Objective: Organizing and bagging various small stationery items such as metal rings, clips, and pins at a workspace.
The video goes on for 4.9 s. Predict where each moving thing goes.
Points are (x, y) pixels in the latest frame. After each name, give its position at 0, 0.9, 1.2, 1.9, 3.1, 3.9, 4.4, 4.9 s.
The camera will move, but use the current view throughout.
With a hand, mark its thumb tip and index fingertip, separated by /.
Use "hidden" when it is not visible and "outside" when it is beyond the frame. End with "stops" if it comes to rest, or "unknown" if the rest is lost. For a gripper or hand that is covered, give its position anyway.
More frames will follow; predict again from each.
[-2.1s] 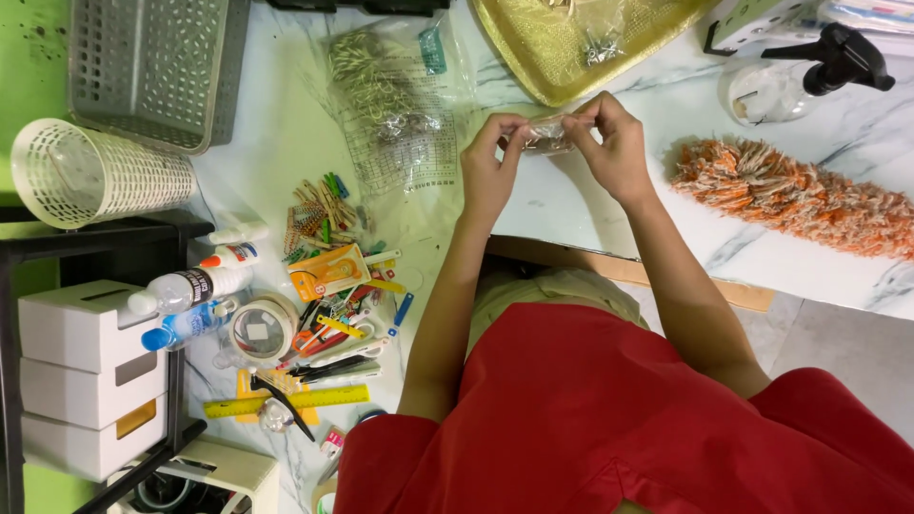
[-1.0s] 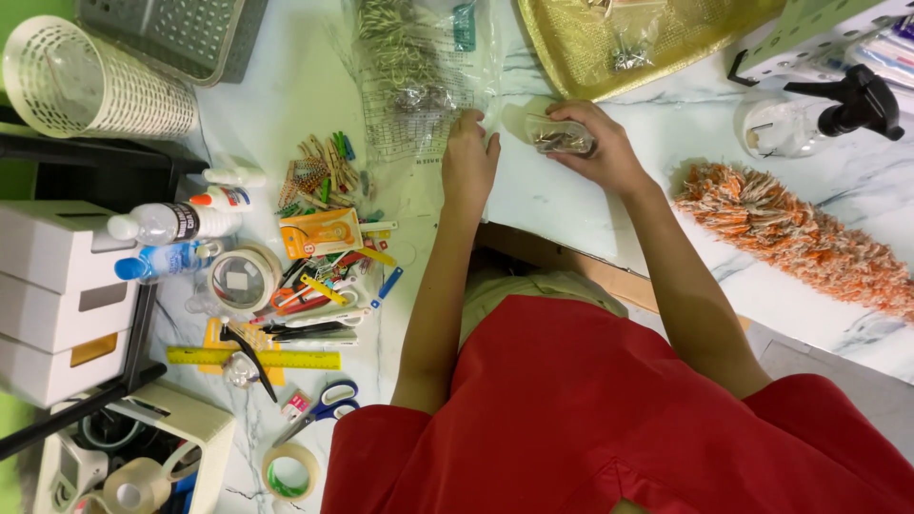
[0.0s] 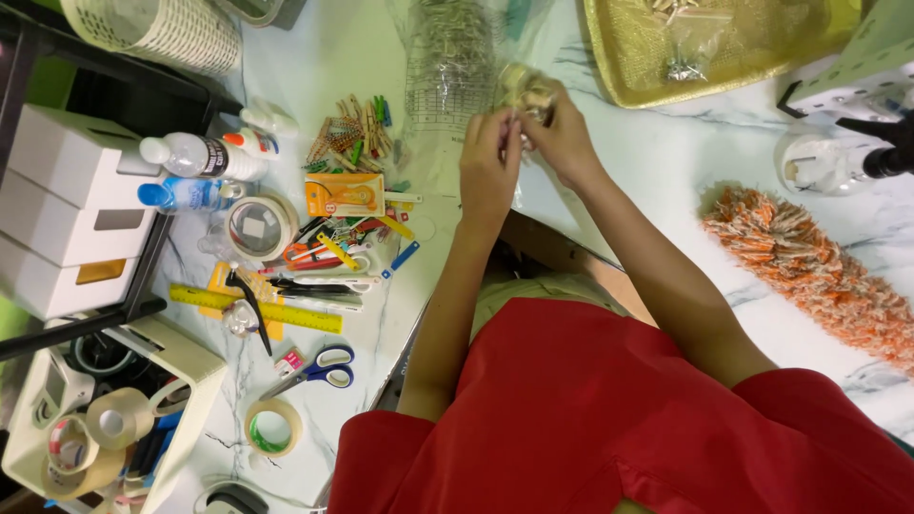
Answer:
small bag of bronze clips: (531, 100) (465, 121) (446, 124) (438, 129) (425, 119) stops
small bag of gold clips: (674, 6) (674, 6) (674, 6) (674, 6) (674, 6) (674, 6) (674, 6) outside
left hand: (512, 125)/(508, 112) (504, 173)/(486, 141) (500, 186)/(486, 162) (511, 192)/(507, 172) (504, 193)/(500, 173) (503, 189)/(497, 167) (537, 144)/(534, 133) outside
right hand: (517, 108)/(538, 73) (467, 119)/(466, 111) (464, 122)/(467, 99) (469, 85)/(468, 78) (438, 150)/(413, 137) (447, 135)/(413, 136) (541, 142)/(511, 114) outside

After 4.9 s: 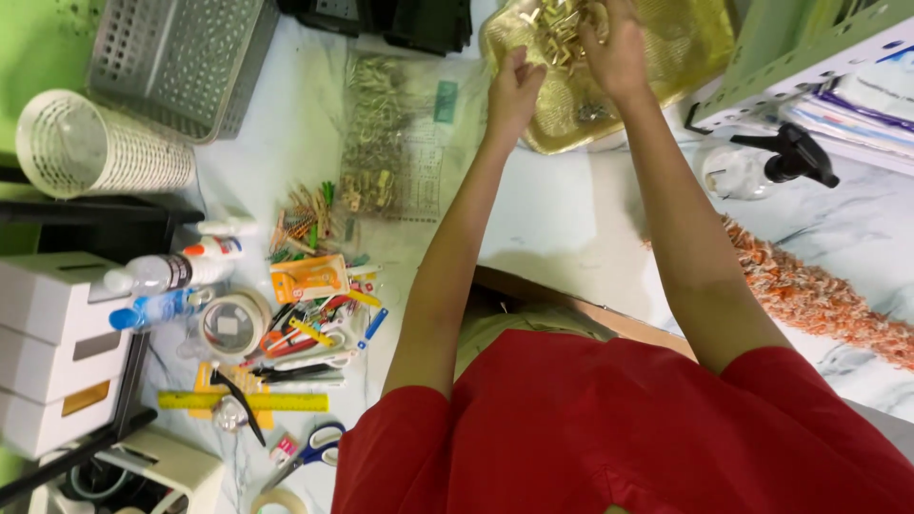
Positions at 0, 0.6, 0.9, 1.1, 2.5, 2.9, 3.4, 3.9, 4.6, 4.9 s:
large clear zip bag of metal pieces: (403, 137) (403, 137) (403, 137) (403, 137) (403, 137) (403, 137) (381, 172) (375, 179) stops
small bag of gold clips: (563, 34) (580, 44) (571, 161) (547, 210) (540, 216) (520, 202) (413, 179) (350, 237) (339, 256) (342, 254)
left hand: (545, 66)/(532, 46) (543, 31)/(544, 36) (532, 148)/(529, 137) (519, 192)/(517, 182) (525, 231)/(514, 200) (506, 214)/(484, 189) (410, 236)/(400, 220) (402, 257)/(391, 243) (412, 287)/(402, 285) (408, 289)/(399, 287)
right hand: (587, 23)/outside (606, 14)/(609, 23) (605, 146)/(609, 145) (583, 189)/(589, 184) (544, 231)/(538, 201) (519, 222)/(524, 184) (417, 184)/(426, 161) (366, 197)/(353, 205) (366, 260)/(351, 246) (376, 254)/(357, 244)

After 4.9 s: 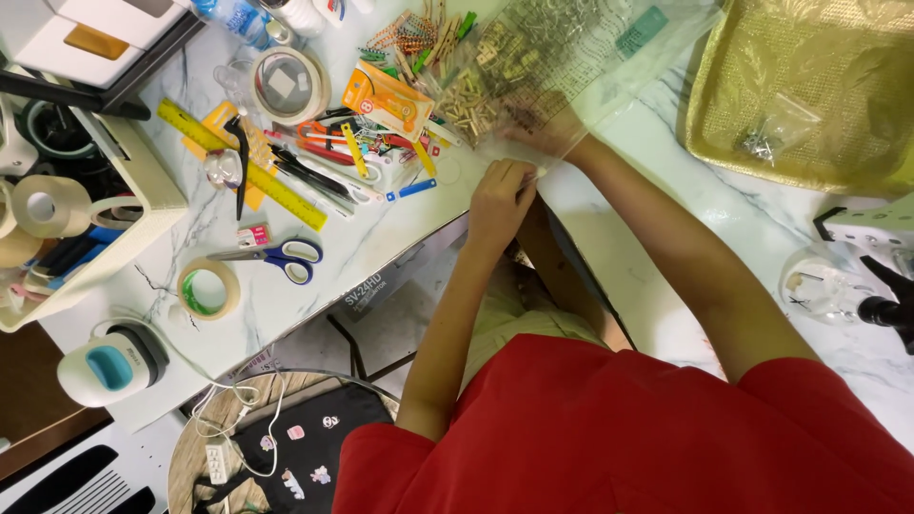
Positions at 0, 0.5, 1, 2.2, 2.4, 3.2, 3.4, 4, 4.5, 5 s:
large clear zip bag of metal pieces: (557, 60) (551, 63) (554, 65) (555, 42) (559, 41) (602, 29) (612, 19) (613, 24) outside outside
small bag of gold clips: (470, 103) (465, 103) (459, 102) (486, 79) stops
small bag of silver pins: (771, 136) (771, 136) (771, 136) (771, 136) (771, 136) (751, 134) (754, 130) (716, 80) (703, 43) (714, 96)
left hand: (531, 181)/(529, 172) (532, 187)/(528, 179) (537, 188)/(530, 189) (526, 173)/(523, 167) (529, 163)/(524, 155) (626, 134)/(619, 115) (669, 91)/(683, 43) (686, 69)/(737, 5) (701, 22)/(713, 4) (743, 51)/(741, 52)
right hand: (508, 128)/(498, 106) (511, 130)/(509, 106) (492, 123)/(461, 108) (556, 162)/(557, 160) (538, 156)/(532, 169) (784, 115)/(822, 99) (780, 120)/(848, 103) (774, 51)/(778, 58) (742, 3)/(741, 4) (781, 53)/(798, 50)

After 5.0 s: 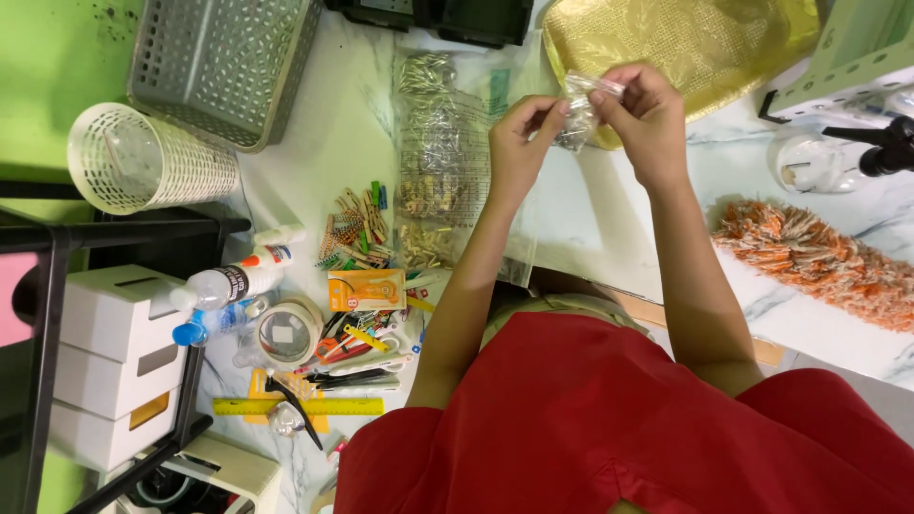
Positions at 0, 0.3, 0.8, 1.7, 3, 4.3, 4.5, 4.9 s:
large clear zip bag of metal pieces: (457, 157) (457, 157) (457, 157) (457, 158) (416, 141) (467, 161) (473, 164) (486, 176)
small bag of silver pins: (580, 114) (574, 123) (590, 130) (570, 102) (442, 86) hidden hidden hidden
left hand: (566, 109)/(566, 108) (558, 110)/(556, 107) (577, 148)/(570, 94) (549, 122)/(521, 81) (517, 125)/(515, 113) (531, 218)/(521, 196) (531, 224)/(529, 203) (540, 231)/(540, 216)
right hand: (590, 97)/(599, 86) (562, 148)/(581, 100) (579, 139)/(588, 109) (578, 112)/(585, 86) (497, 78)/(486, 67) (529, 189)/(533, 201) (541, 142)/(544, 156) (556, 56)/(559, 72)

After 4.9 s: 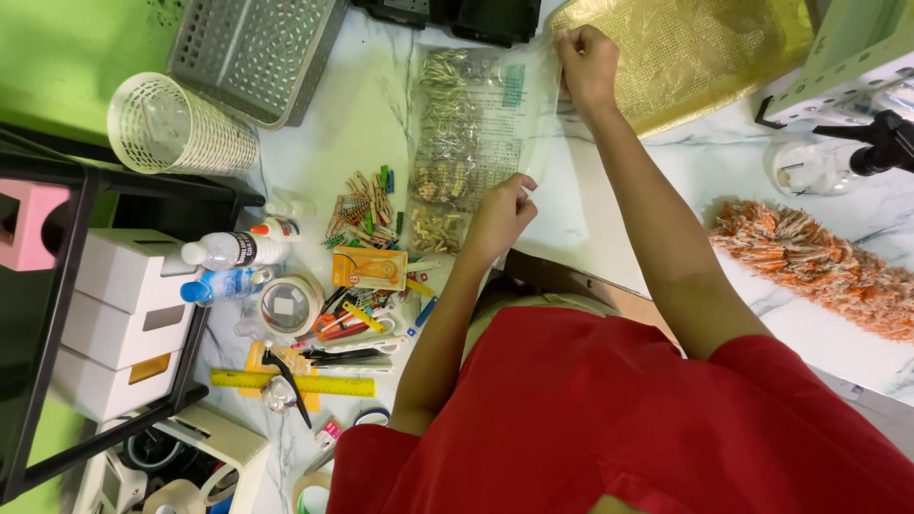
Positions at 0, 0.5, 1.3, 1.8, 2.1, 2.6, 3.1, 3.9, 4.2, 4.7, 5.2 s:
large clear zip bag of metal pieces: (478, 146) (517, 125) (491, 132) (500, 135) (498, 143) (491, 140) stops
left hand: (529, 205)/(531, 190) (536, 192)/(536, 187) (486, 183)/(473, 169) (538, 182)/(532, 181) (499, 169)/(493, 185) (461, 171)/(458, 173) (456, 172)/(451, 144) (458, 177)/(462, 140) (458, 172)/(460, 140) (460, 166)/(448, 172) (455, 170)/(445, 177)
right hand: (557, 33)/(560, 50) (625, 8)/(619, 25) (526, 97)/(499, 60) (561, 106)/(546, 110) (509, 92)/(508, 95) (480, 87)/(486, 86) (482, 78)/(467, 82) (483, 82)/(473, 87) (484, 83)/(474, 88) (460, 105)/(471, 96) (441, 109)/(482, 103)

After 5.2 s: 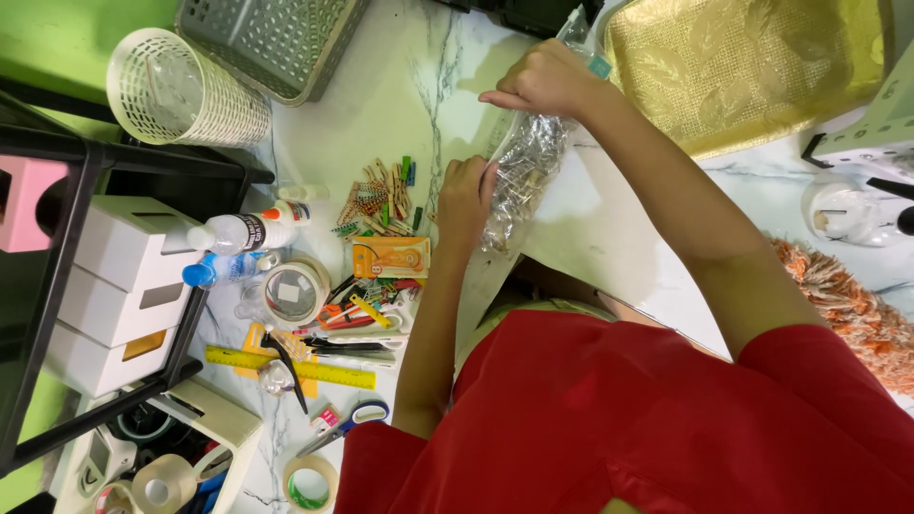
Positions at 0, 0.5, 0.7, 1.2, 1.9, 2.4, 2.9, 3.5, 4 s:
large clear zip bag of metal pieces: (530, 146) (533, 145) (530, 144) (529, 142) (581, 148) (571, 146) (575, 152) outside outside
left hand: (496, 168)/(485, 174) (499, 168)/(479, 160) (495, 161)/(462, 144) (515, 168)/(489, 160) (561, 205)/(566, 194) (543, 205)/(499, 168) (553, 214)/(520, 174) (659, 11)/outside outside
right hand: (488, 103)/(530, 101) (479, 101)/(510, 99) (481, 103)/(521, 102) (519, 90)/(531, 93) (627, 163)/(639, 156) (598, 128)/(591, 131) (619, 133)/(606, 132) outside outside

